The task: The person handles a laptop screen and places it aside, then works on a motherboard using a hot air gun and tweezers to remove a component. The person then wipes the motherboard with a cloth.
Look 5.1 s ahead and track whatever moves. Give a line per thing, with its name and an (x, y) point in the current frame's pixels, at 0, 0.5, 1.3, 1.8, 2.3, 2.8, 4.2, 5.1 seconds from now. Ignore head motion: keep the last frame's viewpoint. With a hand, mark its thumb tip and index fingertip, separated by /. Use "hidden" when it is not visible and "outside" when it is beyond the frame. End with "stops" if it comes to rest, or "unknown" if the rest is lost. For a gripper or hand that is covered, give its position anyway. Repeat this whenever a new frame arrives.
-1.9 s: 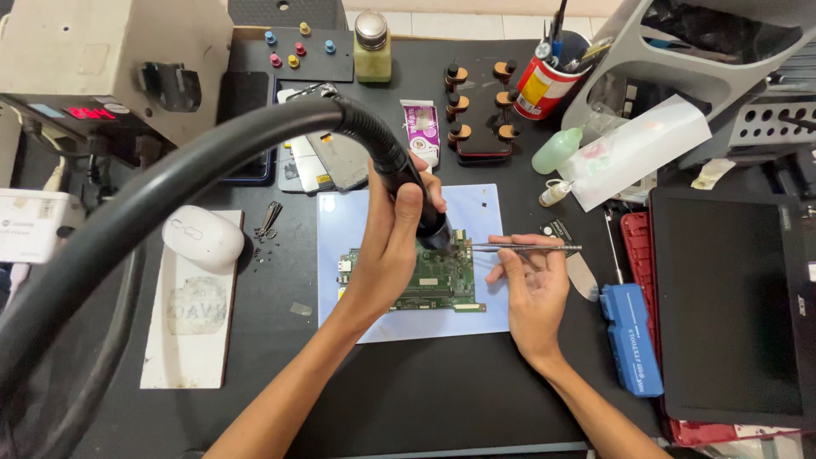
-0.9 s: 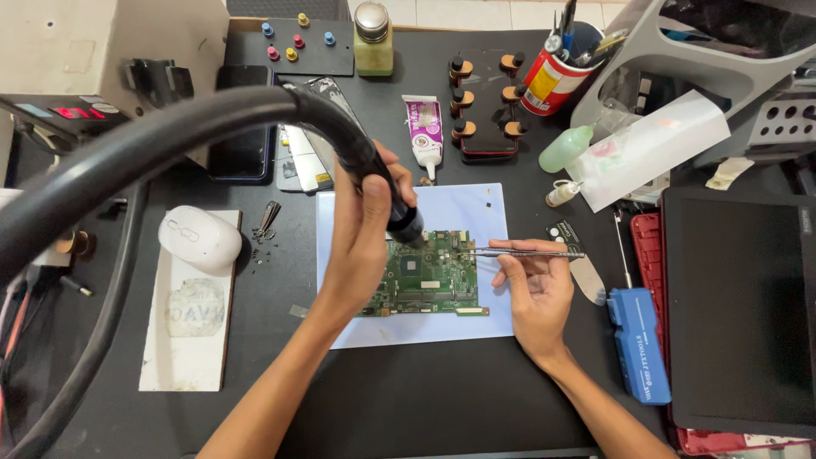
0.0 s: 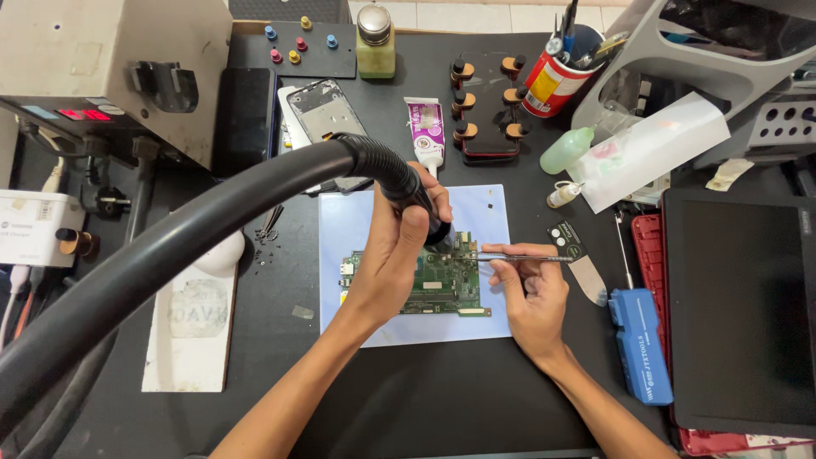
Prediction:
black hot air gun with hose: (403, 186) (406, 189) (406, 188) (437, 178) (437, 183) (391, 157) (438, 182) (432, 184)
metal tweezers: (518, 258) (502, 256) (504, 257) (554, 211) (545, 212) (539, 217) (532, 243) (509, 250)
left hand: (420, 210)/(435, 184) (422, 212)/(437, 187) (421, 212)/(436, 185) (435, 185)/(449, 156) (447, 194)/(458, 164) (399, 166)/(408, 136) (455, 210)/(462, 182) (451, 213)/(455, 187)
right hand: (498, 263)/(510, 252) (486, 263)/(491, 251) (487, 264)/(496, 250) (538, 218)/(549, 203) (530, 217)/(540, 205) (540, 219)/(537, 212) (515, 249)/(524, 236) (491, 258)/(494, 244)

